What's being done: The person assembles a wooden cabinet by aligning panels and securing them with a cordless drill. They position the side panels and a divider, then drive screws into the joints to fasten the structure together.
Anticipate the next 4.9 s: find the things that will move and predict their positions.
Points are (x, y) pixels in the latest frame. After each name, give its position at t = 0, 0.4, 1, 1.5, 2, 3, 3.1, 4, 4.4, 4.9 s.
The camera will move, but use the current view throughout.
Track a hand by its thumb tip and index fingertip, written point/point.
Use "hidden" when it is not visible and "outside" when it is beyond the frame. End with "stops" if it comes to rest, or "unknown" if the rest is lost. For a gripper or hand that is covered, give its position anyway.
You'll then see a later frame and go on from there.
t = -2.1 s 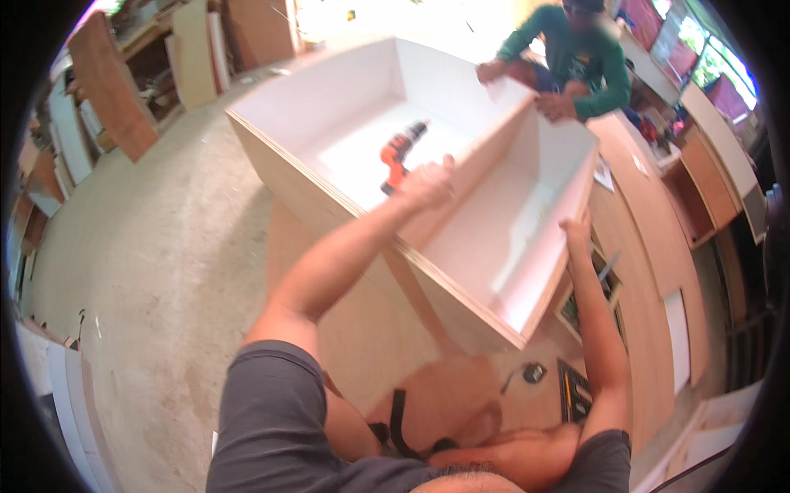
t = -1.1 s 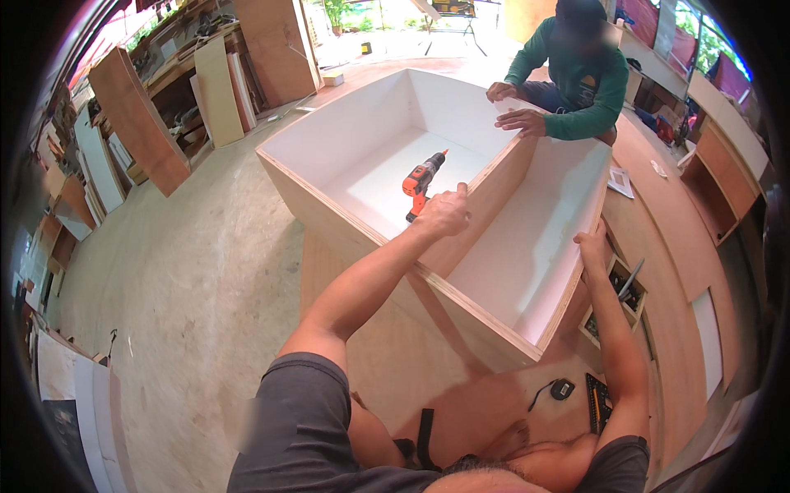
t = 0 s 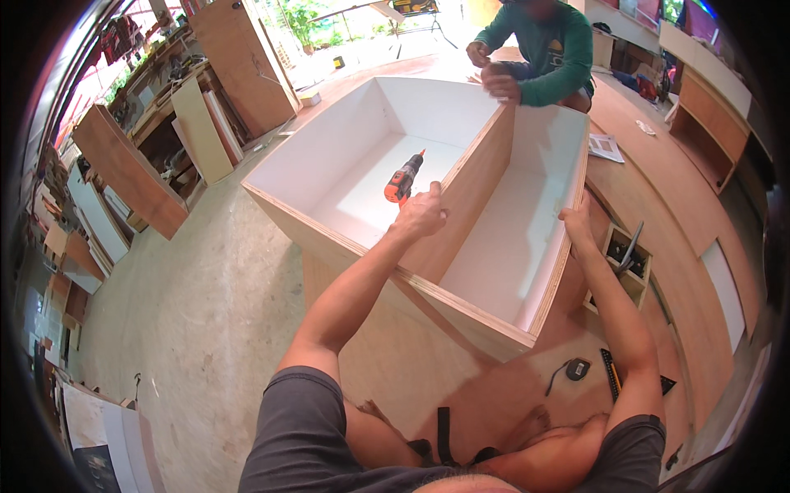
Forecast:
wooden cabinet with white interior: (434, 197) (434, 198) (434, 199) (434, 198) (435, 198) (434, 202) (434, 202) (435, 198) (437, 196) (455, 186)

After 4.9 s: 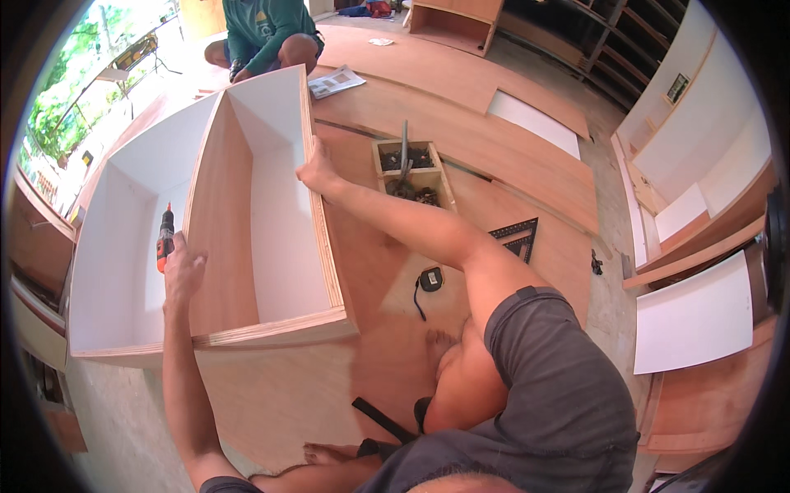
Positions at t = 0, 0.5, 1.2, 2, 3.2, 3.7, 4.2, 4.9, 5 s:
wooden cabinet with white interior: (207, 216) (201, 235) stops

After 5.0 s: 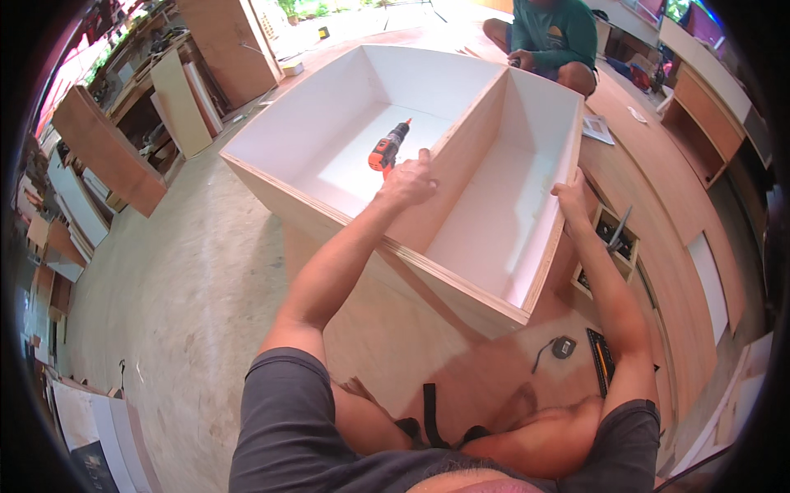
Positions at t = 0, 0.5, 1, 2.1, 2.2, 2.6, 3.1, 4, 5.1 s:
left hand: (434, 184)/(420, 161) (432, 184)/(417, 160) (431, 184)/(418, 161) (430, 180)/(417, 161) (431, 180)/(417, 161) (430, 179)/(417, 159) (430, 177)/(417, 160) (420, 172)/(413, 153) (414, 175)/(412, 149)

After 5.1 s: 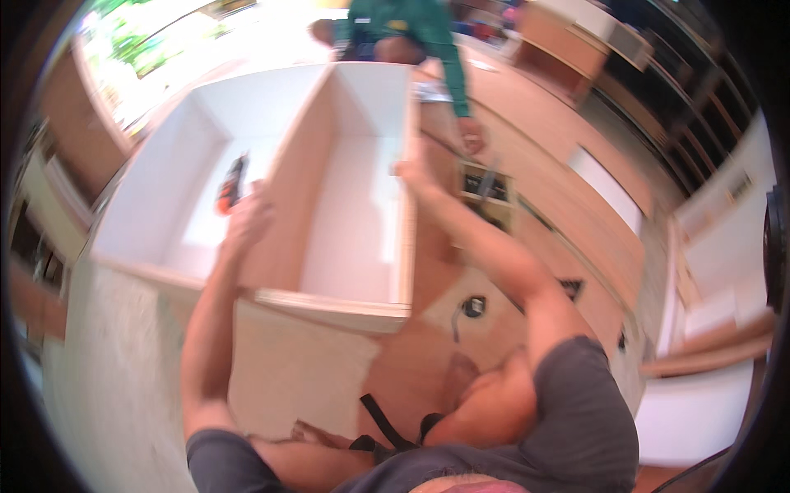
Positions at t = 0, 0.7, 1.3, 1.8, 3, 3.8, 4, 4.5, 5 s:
left hand: (264, 209)/(255, 184) (282, 210)/(267, 199) (279, 205)/(265, 195) (277, 206)/(263, 194) (281, 208)/(270, 172) stops
right hand: (390, 168)/(402, 139) (407, 173)/(416, 141) (406, 169)/(417, 138) (404, 169)/(416, 138) (405, 168)/(418, 138) (404, 169)/(417, 138) stops

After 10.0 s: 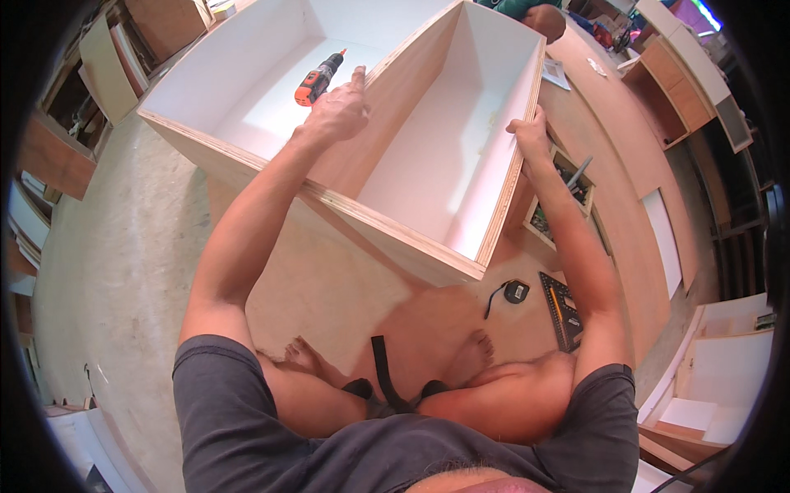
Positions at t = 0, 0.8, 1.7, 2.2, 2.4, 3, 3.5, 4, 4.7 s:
wooden cabinet with white interior: (365, 105) (377, 130) (372, 137) (379, 130) (376, 128) (375, 129) (381, 119) (393, 75) (393, 76)
left hand: (365, 111)/(360, 72) (342, 88)/(349, 109) (373, 77)/(371, 89) (391, 94)/(390, 106) (379, 86)/(380, 98) (375, 84)/(371, 98) (397, 90)/(405, 95) (360, 50)/(388, 78) (366, 50)/(378, 83)
right hand: (508, 124)/(526, 103) (506, 107)/(525, 95) (533, 124)/(551, 111) stops

